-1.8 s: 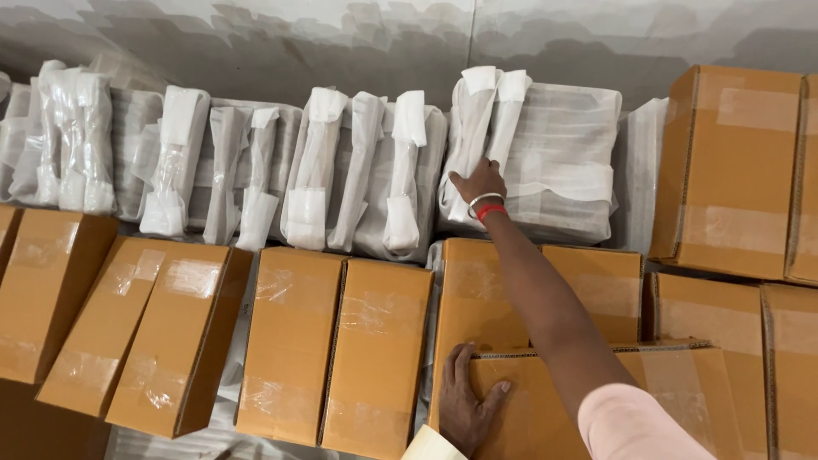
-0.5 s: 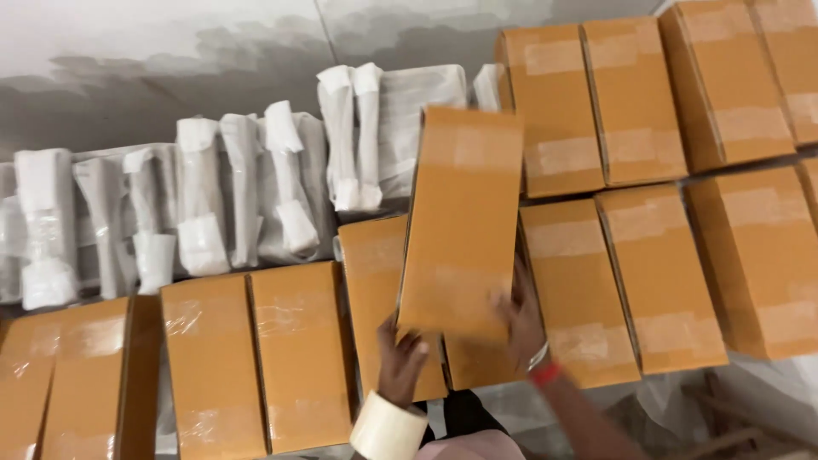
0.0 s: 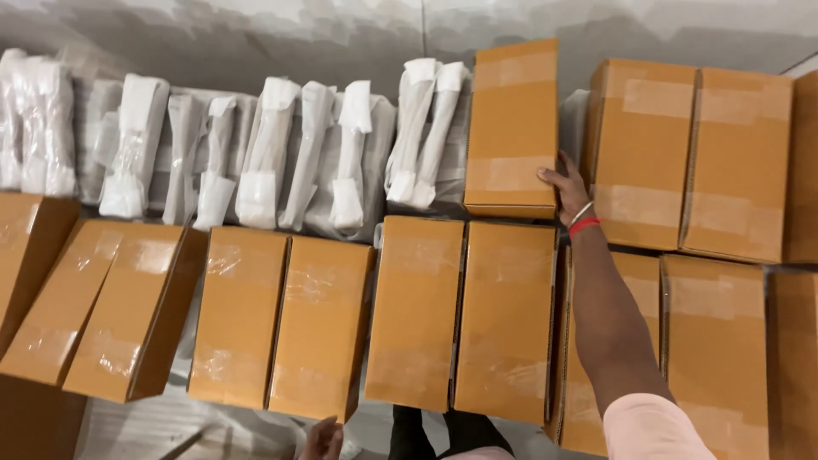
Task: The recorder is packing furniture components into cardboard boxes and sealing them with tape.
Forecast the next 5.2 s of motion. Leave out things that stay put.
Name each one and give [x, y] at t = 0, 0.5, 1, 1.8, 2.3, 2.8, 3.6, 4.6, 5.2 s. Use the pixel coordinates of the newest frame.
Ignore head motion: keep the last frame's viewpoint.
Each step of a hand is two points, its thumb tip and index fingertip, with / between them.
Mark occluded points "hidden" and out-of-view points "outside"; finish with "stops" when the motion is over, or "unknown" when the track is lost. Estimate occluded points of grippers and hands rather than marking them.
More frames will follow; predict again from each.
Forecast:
left hand: [340, 429]/[334, 416] outside outside outside outside outside outside outside outside
right hand: [539, 169]/[554, 150] [536, 178]/[548, 164] [442, 318]/[440, 301] [244, 430]/[238, 419] outside outside outside outside outside

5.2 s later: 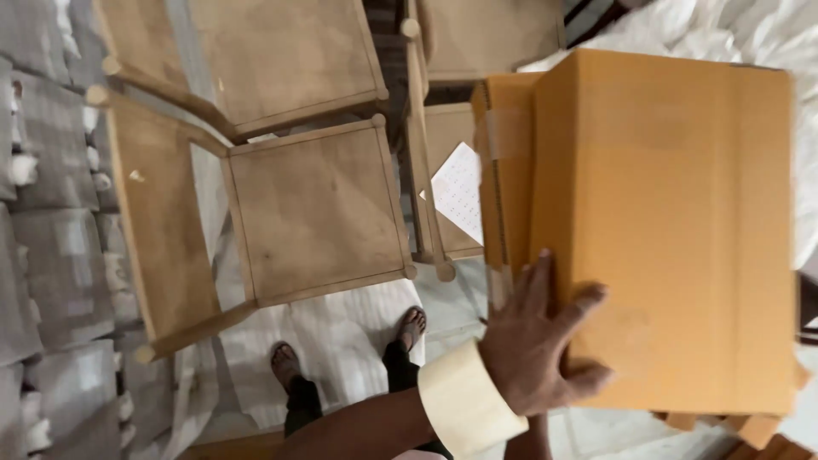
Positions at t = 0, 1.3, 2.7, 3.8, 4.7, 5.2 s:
stack of empty cardboard boxes: [652, 236] outside outside stops
left hand: [603, 372]/[592, 286] outside unknown
right hand: [522, 287]/[507, 265] outside outside outside outside outside

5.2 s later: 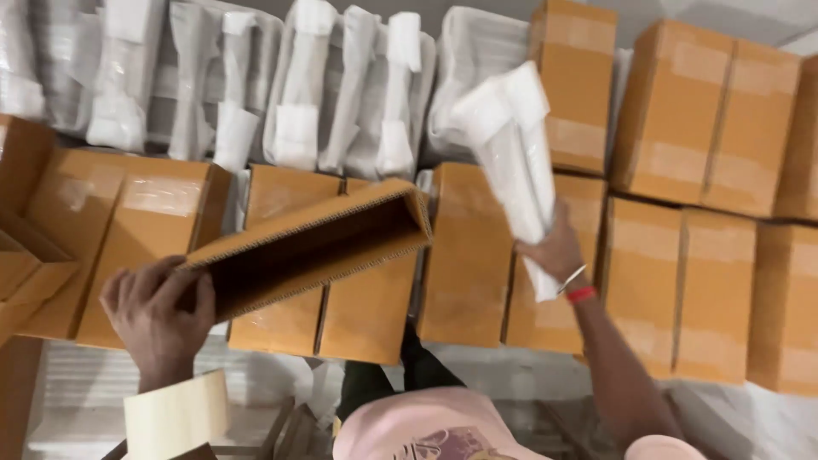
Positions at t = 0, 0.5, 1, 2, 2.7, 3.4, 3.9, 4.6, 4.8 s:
narrow open cardboard box: [307, 249] [292, 255] [266, 272] [257, 270] [300, 259] [293, 270] [287, 270] [299, 265] [296, 264]
foam-wrapped furniture leg: [509, 185] [575, 196] [338, 265] [287, 256] [287, 256] [313, 260] [295, 258] stops
foam-wrapped furniture leg: [537, 160] [501, 283] [501, 283] [501, 283] [501, 283] [501, 283] [501, 283] [510, 260] [497, 295]
left hand: [201, 277]/[191, 281] [179, 295]/[184, 280] [183, 325]/[172, 285] [103, 308]/[99, 293] [106, 279]/[123, 284] [150, 325]/[139, 300] [164, 314]/[166, 295] [191, 332]/[180, 304] [189, 327]/[177, 298]
right hand: [514, 244]/[545, 200] [576, 257]/[599, 232] [342, 295]/[292, 269] [442, 222]/[451, 202] [413, 220]/[424, 197] [367, 240]/[379, 233] [373, 264]/[369, 254] [501, 241]/[537, 214] [525, 266]/[536, 216]

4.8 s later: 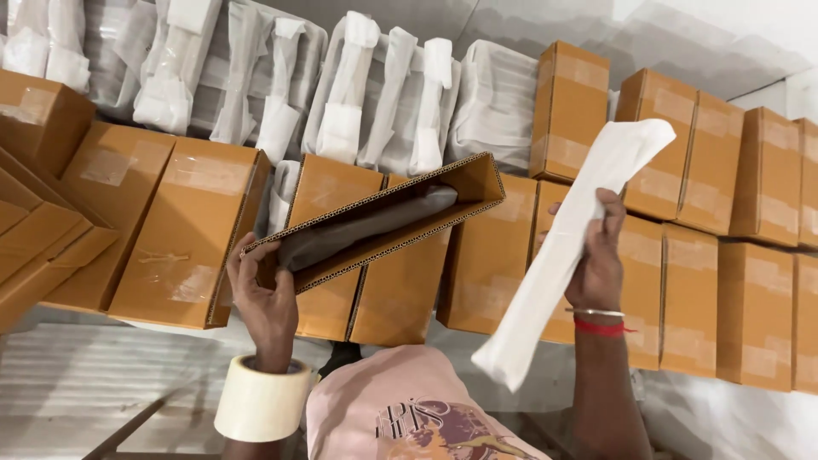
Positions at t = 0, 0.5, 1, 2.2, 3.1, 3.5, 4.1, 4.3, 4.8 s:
narrow open cardboard box: [381, 224] [368, 226] [369, 223] [390, 225] [435, 226] [448, 248] [448, 248] [449, 245] [455, 242]
foam-wrapped furniture leg: [569, 249] [378, 283] [367, 234] [426, 212] [425, 242] stops
left hand: [281, 274]/[277, 245] [282, 268]/[273, 240] [283, 257]/[268, 240] [257, 295]/[267, 246] [310, 256]/[311, 221] [349, 269]/[329, 251] [366, 264]/[331, 244] [369, 264]/[337, 241] [397, 319]/[364, 285]
right hand: [597, 223]/[600, 188] [436, 253]/[428, 223] [408, 230]/[419, 203] [337, 263]/[353, 259] [552, 222]/[561, 221] [550, 244]/[558, 239] [471, 268]/[483, 236] [446, 268]/[459, 221] [450, 266]/[461, 226]

